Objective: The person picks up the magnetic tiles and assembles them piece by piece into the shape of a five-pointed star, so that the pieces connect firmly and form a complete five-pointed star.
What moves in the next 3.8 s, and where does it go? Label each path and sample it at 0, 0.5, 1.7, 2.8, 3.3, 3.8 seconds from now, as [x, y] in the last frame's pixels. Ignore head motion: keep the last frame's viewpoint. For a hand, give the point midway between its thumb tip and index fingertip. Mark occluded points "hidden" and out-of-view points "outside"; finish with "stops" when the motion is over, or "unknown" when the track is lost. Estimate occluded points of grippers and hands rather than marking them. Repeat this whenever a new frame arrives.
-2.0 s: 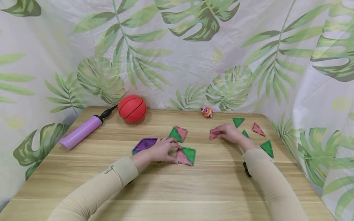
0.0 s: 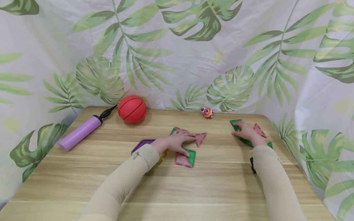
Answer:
green triangular magnetic tile: [235, 124] [230, 129] [223, 132] [218, 141] [217, 142] [210, 142]
right hand: [225, 127] [223, 133] [213, 133] [212, 140] [212, 141] [204, 141]

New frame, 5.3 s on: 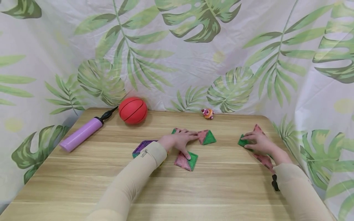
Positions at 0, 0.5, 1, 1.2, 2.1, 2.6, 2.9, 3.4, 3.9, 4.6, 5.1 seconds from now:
green triangular magnetic tile: [243, 142] [235, 148] [224, 154] [220, 155] [213, 158] [210, 159] [209, 159] [209, 159] [209, 159] [208, 160] hidden
pink triangular magnetic tile: [265, 161] [265, 161] [265, 161] [265, 161] [265, 161] [264, 161] [261, 161] [247, 156] [234, 156] [216, 156] [217, 157]
left hand: [189, 146] [188, 146] [187, 148] [186, 149] [197, 162] [195, 164] [193, 163] unknown
right hand: [235, 143] [228, 149] [218, 155] [213, 156] [234, 149] [253, 157] [251, 157] [236, 153] unknown

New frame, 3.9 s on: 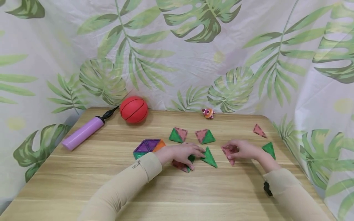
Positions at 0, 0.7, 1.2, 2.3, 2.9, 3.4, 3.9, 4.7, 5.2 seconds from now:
pink triangular magnetic tile: [234, 155] [217, 156] stops
pink triangular magnetic tile: [259, 131] [259, 131] [259, 131] [258, 131] [251, 133] [239, 135] [231, 137] [229, 140] [229, 140]

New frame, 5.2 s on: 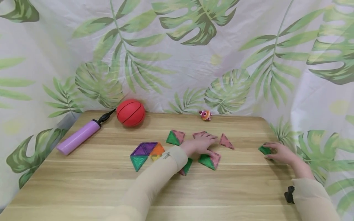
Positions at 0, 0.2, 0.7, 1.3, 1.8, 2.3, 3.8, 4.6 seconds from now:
green triangular magnetic tile: [265, 150] [260, 147] [248, 143] [243, 140] [241, 142] [242, 143] [236, 141] [232, 141]
right hand: [255, 151] [250, 149] [241, 145] [236, 139] [234, 142] [235, 142] [228, 141] [217, 134]

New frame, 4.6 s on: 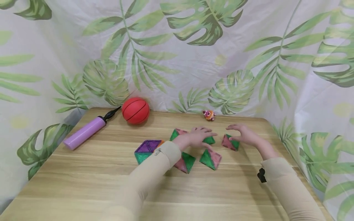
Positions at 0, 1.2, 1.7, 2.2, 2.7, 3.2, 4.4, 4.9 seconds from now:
left hand: [208, 140] [145, 142] [145, 145] [144, 140] [147, 138] [147, 137] [145, 148] [146, 144]
right hand: [220, 133] [160, 143] [158, 149] [158, 147] [157, 143] [157, 141] [157, 142] [160, 140]

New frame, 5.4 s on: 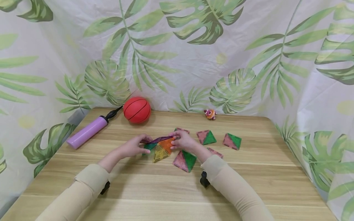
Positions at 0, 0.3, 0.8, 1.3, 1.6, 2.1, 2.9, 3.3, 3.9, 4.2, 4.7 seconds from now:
multicolored five-triangle magnetic tile assembly: [158, 147] [159, 150] [158, 148] [158, 148] [158, 149] [157, 150] [159, 152] [159, 154] [164, 158] [170, 162] [172, 164]
pink and green magnetic tile square: [185, 161] [185, 161] [185, 161] [185, 161] [185, 161] [185, 161] [184, 160] [185, 162] [189, 158] [191, 154] [181, 147]
left hand: [146, 145] [147, 147] [149, 148] [149, 148] [148, 149] [147, 150] [154, 150] [154, 151] [158, 154] [163, 156] [168, 142]
right hand: [164, 139] [164, 142] [164, 140] [164, 141] [162, 143] [161, 145] [175, 158] [176, 161] [181, 157] [183, 152] [173, 146]

